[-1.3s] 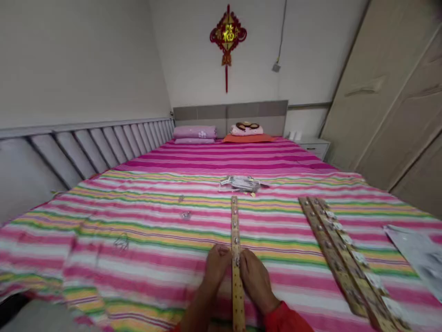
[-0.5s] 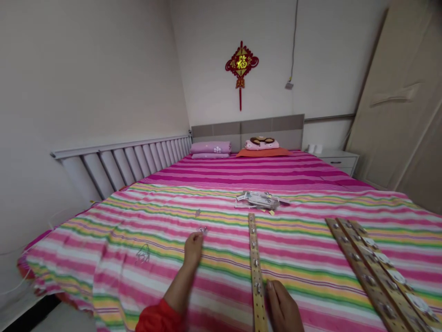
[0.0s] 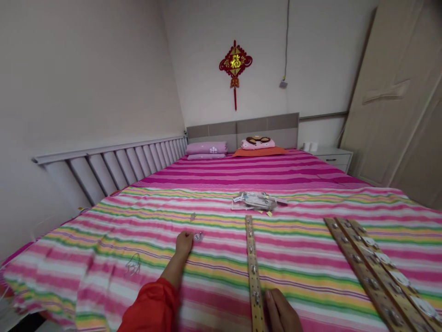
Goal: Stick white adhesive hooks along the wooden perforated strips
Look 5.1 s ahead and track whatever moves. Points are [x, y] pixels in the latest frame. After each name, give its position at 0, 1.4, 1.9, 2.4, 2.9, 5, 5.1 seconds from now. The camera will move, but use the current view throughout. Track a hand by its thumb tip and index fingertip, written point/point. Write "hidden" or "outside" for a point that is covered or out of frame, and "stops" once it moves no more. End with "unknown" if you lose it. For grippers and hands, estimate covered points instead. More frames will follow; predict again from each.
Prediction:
clear adhesive hook: [193, 237] outside outside outside outside outside outside
left hand: [192, 234]/[192, 238] [242, 331]/outside outside outside [255, 321]/[251, 326] [200, 235]/[201, 237] [198, 238]/[200, 239]
right hand: [265, 295]/[264, 308] outside outside outside [269, 328]/outside unknown

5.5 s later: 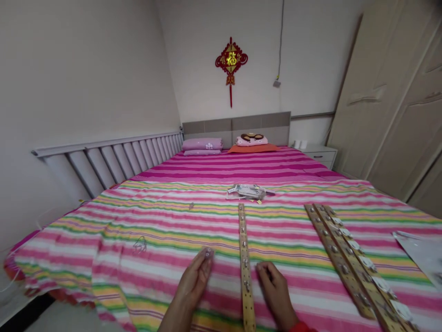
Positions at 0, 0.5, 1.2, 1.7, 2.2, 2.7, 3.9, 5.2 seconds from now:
clear adhesive hook: [208, 254] [238, 300] [251, 331] [251, 323] [250, 322] [249, 318] hidden hidden
left hand: [205, 254]/[204, 249] [237, 295]/[237, 296] [243, 318]/[241, 321] [248, 316]/[243, 321] [247, 305]/[243, 309] [246, 304]/[241, 308] [245, 291]/[251, 315] [260, 316]/[262, 310]
right hand: [259, 265]/[258, 272] [244, 315]/[245, 312] [258, 330]/outside [255, 325]/outside [255, 309]/[254, 323] [254, 308]/[253, 321] [263, 312]/[244, 328] [262, 331]/[254, 320]

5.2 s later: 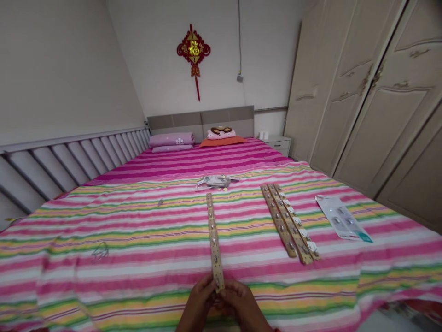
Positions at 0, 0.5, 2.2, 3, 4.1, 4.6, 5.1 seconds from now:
perforated wooden strip: [214, 237] [227, 232] [269, 220] [269, 220] [269, 220] [258, 218] [210, 196]
left hand: [218, 280]/[223, 276] [235, 282]/[238, 271] [212, 296]/[203, 244] [194, 259]/[172, 234] [220, 278]/[217, 261] [230, 260]/[231, 255] [206, 224]/[209, 225]
right hand: [220, 291]/[216, 286] [241, 290]/[236, 283] [260, 281]/[282, 238] [251, 261]/[255, 228] [289, 251]/[286, 259] [262, 232]/[251, 238] [209, 227]/[202, 230]

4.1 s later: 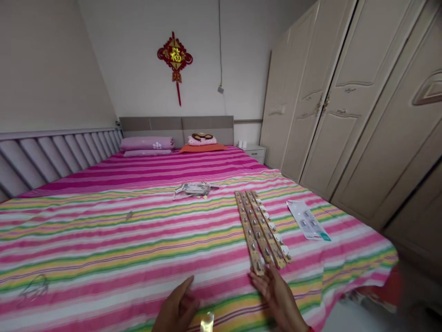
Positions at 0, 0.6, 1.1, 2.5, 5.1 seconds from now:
perforated wooden strip: [247, 228] [237, 227] [188, 207] [138, 223] [171, 243]
left hand: [197, 299]/[194, 279] [208, 276]/[210, 270] [182, 239]/[186, 238] [124, 221]/[130, 222] [174, 249]/[172, 240]
right hand: [266, 259]/[263, 267] [240, 241]/[230, 249] [186, 241]/[178, 246] [147, 250]/[147, 259] [243, 277]/[242, 285]

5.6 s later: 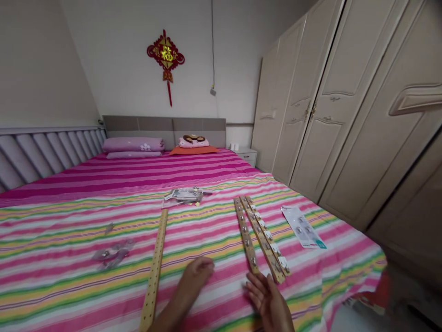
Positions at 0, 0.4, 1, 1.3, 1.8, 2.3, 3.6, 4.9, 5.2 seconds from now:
perforated wooden strip: [244, 232] [238, 231] [226, 242] [188, 230] [130, 241] [129, 243] [171, 256] [164, 264] [164, 264]
perforated wooden strip: [260, 236] [260, 236] [260, 236] [260, 236] [260, 236] [260, 236] [260, 236] [260, 236] [246, 236]
left hand: [213, 265]/[213, 265] [246, 264]/[239, 263] [222, 281]/[216, 278] [174, 263]/[173, 258] [117, 261]/[126, 269] [119, 227]/[130, 232] [132, 241]/[136, 232] [227, 306]/[227, 300] [248, 277]/[249, 282]
right hand: [264, 271]/[257, 272] [251, 265]/[246, 269] [225, 261]/[220, 261] [180, 262]/[177, 259] [124, 265]/[126, 267] [121, 272]/[126, 272] [175, 281]/[173, 284] [278, 278]/[273, 276] [261, 282]/[250, 279]

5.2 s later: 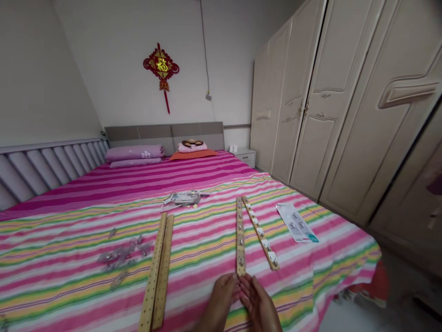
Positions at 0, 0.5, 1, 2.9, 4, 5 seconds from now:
perforated wooden strip: [240, 234] [235, 244] [202, 250] [127, 263] [177, 261] [177, 257]
left hand: [239, 270]/[242, 276] [231, 286]/[233, 295] [175, 292]/[182, 288] [100, 226]/[115, 230] [142, 261]/[147, 253] [182, 288]/[185, 278]
right hand: [252, 276]/[244, 274] [243, 257]/[237, 258] [198, 253]/[197, 249] [116, 275]/[119, 274] [169, 254]/[169, 257] [277, 255]/[277, 261]

